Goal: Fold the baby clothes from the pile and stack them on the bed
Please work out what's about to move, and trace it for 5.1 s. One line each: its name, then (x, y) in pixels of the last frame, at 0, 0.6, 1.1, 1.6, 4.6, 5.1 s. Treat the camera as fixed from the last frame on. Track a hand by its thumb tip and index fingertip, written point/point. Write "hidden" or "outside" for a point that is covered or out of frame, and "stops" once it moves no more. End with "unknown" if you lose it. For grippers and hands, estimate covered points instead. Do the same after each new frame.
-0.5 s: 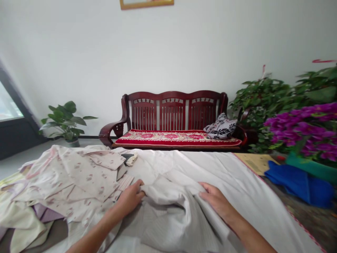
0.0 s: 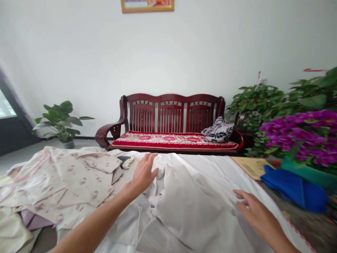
light grey ribbed long-sleeve baby shirt: (182, 207) (171, 209) (179, 194) (194, 185) (168, 203) (171, 200)
left hand: (157, 167)/(159, 155) (153, 227)/(148, 224) (134, 178)/(131, 182) (98, 105)/(95, 108) (121, 180)/(126, 174) (159, 181)/(157, 171)
right hand: (237, 199)/(231, 192) (173, 181)/(165, 179) (210, 150)/(206, 149) (234, 137)/(233, 139) (231, 185)/(229, 184) (220, 179)/(218, 179)

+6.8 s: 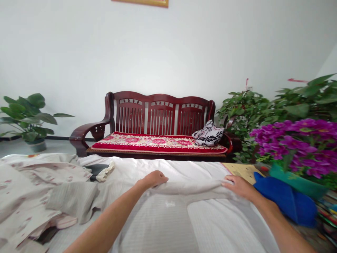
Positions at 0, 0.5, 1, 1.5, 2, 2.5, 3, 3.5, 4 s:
light grey ribbed long-sleeve baby shirt: (155, 214) (150, 214) (149, 215) (149, 215) (151, 220) stops
pile of pastel baby clothes: (26, 204) (26, 204) (26, 204) (26, 204) (26, 204) (26, 204) (26, 204) outside outside
left hand: (166, 179)/(164, 181) (168, 179)/(173, 174) (180, 196)/(176, 181) (181, 197)/(176, 181) unknown
right hand: (223, 183)/(226, 184) (208, 177)/(206, 171) (214, 183)/(214, 177) (237, 183)/(236, 182) (186, 189)/(187, 179) (218, 187)/(219, 180) (180, 195)/(178, 185) (163, 209)/(163, 196) (163, 209)/(163, 195)

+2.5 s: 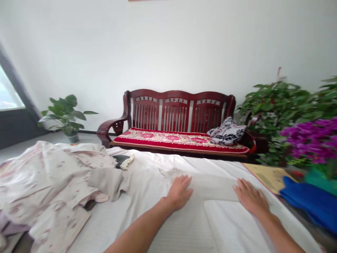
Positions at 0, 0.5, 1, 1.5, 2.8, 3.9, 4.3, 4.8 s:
light grey ribbed long-sleeve baby shirt: (168, 209) (168, 209) (168, 209) (168, 209) (161, 207) (159, 210) stops
pile of pastel baby clothes: (53, 190) (53, 190) (35, 196) (38, 196) (1, 202) (9, 200) (9, 196) (9, 200)
left hand: (189, 190)/(190, 178) (110, 171)/(114, 163) (85, 194)/(95, 169) (34, 168)/(45, 161) (107, 177)/(108, 180) (101, 180)/(107, 179) (44, 159)/(48, 162) (117, 171)/(122, 168)
right hand: (236, 187)/(238, 181) (196, 190)/(193, 181) (178, 201)/(178, 189) stops

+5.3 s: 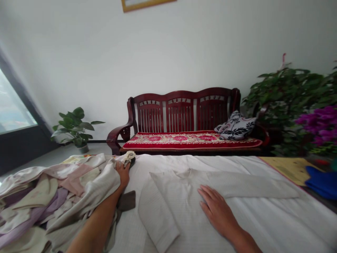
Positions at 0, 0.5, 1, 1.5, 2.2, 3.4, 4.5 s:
light grey ribbed long-sleeve baby shirt: (182, 211) (182, 211) (182, 211) (182, 211) (183, 215) (185, 227) (195, 239)
pile of pastel baby clothes: (58, 200) (52, 209) (54, 204) (56, 199) (63, 201) stops
left hand: (126, 169)/(129, 164) (131, 196)/(136, 185) (114, 195)/(122, 191) (135, 170)/(137, 164) (157, 226)/(159, 224) (146, 187)/(146, 180) outside/(143, 252)
right hand: (202, 202)/(198, 191) (202, 202)/(198, 191) (202, 202)/(198, 191) (202, 202)/(198, 191) (203, 202)/(198, 192) (211, 187)/(209, 178) (259, 252)/(244, 235)

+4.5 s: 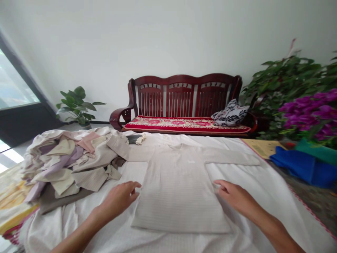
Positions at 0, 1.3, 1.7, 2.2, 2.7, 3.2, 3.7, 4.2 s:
light grey ribbed long-sleeve baby shirt: (178, 184) (175, 170) (178, 170) (178, 170) (178, 170) (178, 170) (180, 172) hidden
left hand: (137, 192)/(142, 187) (162, 144)/(164, 140) (170, 151)/(166, 144) unknown
right hand: (218, 189)/(211, 182) (186, 144)/(187, 144) (183, 150)/(186, 144) (207, 151)/(209, 146) (240, 156)/(243, 151) (251, 158)/(254, 156) (256, 160)/(260, 163) unknown

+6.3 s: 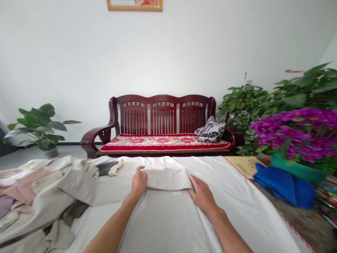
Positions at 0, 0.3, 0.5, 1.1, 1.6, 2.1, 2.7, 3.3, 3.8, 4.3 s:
light grey ribbed long-sleeve baby shirt: (164, 211) (164, 210) (165, 210) (164, 211) (157, 212) (157, 212) (152, 214) stops
left hand: (143, 174)/(143, 168) (139, 179)/(141, 172) (138, 178)/(140, 171) (145, 179)/(151, 174) (153, 186)/(151, 175) (129, 179)/(132, 172) (88, 169)/(89, 160) (121, 180)/(123, 171) (116, 187)/(117, 179) (129, 192)/(129, 179)
right hand: (192, 189)/(188, 174) (193, 190)/(184, 177) (193, 191)/(185, 175) (188, 178)/(184, 169) (174, 181)/(176, 171) (182, 179)/(184, 169) (184, 180)/(184, 172) (183, 181)/(181, 177) (159, 181)/(160, 181) (174, 170)/(174, 169)

